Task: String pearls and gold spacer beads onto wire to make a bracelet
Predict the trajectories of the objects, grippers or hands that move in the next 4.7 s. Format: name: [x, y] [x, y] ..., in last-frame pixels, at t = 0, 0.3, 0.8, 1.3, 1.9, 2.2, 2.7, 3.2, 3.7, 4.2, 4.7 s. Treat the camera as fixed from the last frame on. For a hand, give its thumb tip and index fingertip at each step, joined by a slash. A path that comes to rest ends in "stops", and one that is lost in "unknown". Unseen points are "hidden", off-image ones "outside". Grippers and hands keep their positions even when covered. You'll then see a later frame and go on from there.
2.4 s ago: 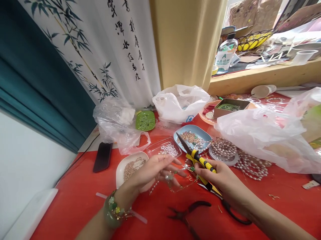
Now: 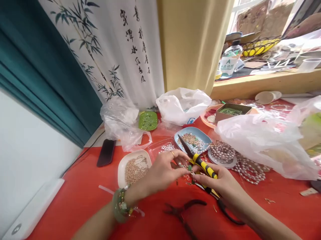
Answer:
yellow and black long-nose pliers: [198, 162] [193, 166] [181, 187] stops
pearl and green bead bracelet: [191, 171] [186, 174] [180, 171] [186, 174] [187, 168] [188, 168] [189, 170] [187, 167] [186, 162] stops
left hand: [190, 169]/[189, 161] [185, 177]/[185, 175] [179, 172]/[178, 172] [180, 171]/[186, 168] [183, 172]/[181, 170] [183, 168]/[182, 165] [185, 171]/[184, 174] [180, 161]/[178, 163] [179, 158]/[177, 159] [178, 158]/[177, 159] [177, 157]/[177, 162]
right hand: [192, 173]/[192, 174] [191, 178]/[191, 181] [185, 192]/[180, 192] [189, 180]/[185, 173] [191, 164]/[193, 173] [196, 157]/[202, 177] [195, 157]/[203, 177] [190, 162]/[197, 177] [193, 159]/[193, 167] stops

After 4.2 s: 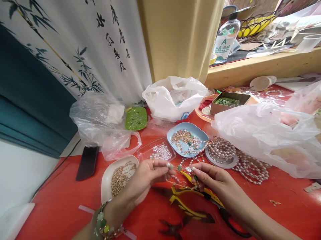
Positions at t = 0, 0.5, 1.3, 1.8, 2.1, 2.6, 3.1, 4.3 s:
black pliers with red collars: [177, 229] [177, 229] [177, 229] [177, 229] [177, 229] [177, 229] [176, 231] [190, 180]
pearl and green bead bracelet: [181, 171] [181, 171] [180, 170] [176, 177] [177, 191] [172, 201] [167, 179] [169, 178]
left hand: [171, 168]/[170, 167] [171, 167]/[170, 171] [170, 166]/[168, 170] [173, 171]/[172, 176] [179, 185]/[177, 187] [178, 188]/[183, 181] [167, 176]/[164, 173] [169, 174]/[163, 169]
right hand: [190, 168]/[189, 174] [191, 167]/[191, 175] [190, 168]/[189, 174] [189, 176]/[185, 181] [184, 186]/[174, 186] [181, 186]/[173, 189] [180, 231]/[181, 225] [199, 199]/[178, 174]

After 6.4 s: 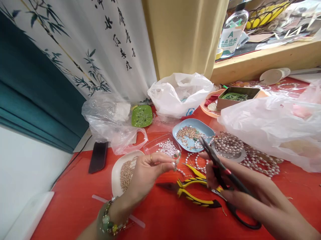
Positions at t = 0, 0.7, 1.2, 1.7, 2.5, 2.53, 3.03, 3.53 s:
black pliers with red collars: [222, 171] [215, 179] [210, 185] [208, 186] [211, 187] [211, 187] [212, 187] [210, 190]
pearl and green bead bracelet: [177, 161] [183, 166] [177, 169] [177, 166] [180, 166] [180, 166] [183, 165] [184, 164]
left hand: [175, 166]/[174, 164] [172, 165]/[177, 158] [168, 163]/[173, 160] [168, 167]/[176, 163] [167, 169]/[179, 166] [167, 170]/[179, 166] [164, 175]/[177, 169] [176, 173]/[182, 164]

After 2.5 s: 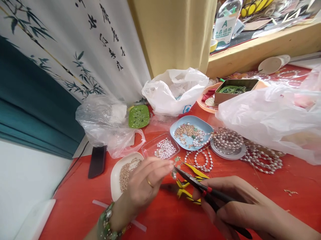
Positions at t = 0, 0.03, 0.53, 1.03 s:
left hand: [163, 172]/[174, 168] [163, 172]/[175, 168] [161, 177]/[174, 170] [173, 175]/[178, 166]
right hand: [221, 216]/[196, 202] [221, 216]/[196, 203] [220, 207]/[193, 196] [217, 213]/[196, 198]

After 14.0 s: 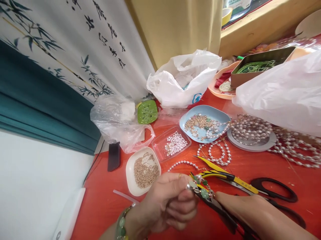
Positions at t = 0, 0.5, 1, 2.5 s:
black pliers with red collars: hidden hidden [225, 209] [210, 209]
pearl and green bead bracelet: [201, 189] [199, 180] [187, 168] [187, 175]
left hand: [188, 176]/[178, 198] [184, 175]/[187, 178] [183, 171]/[187, 165] [185, 176]/[183, 172]

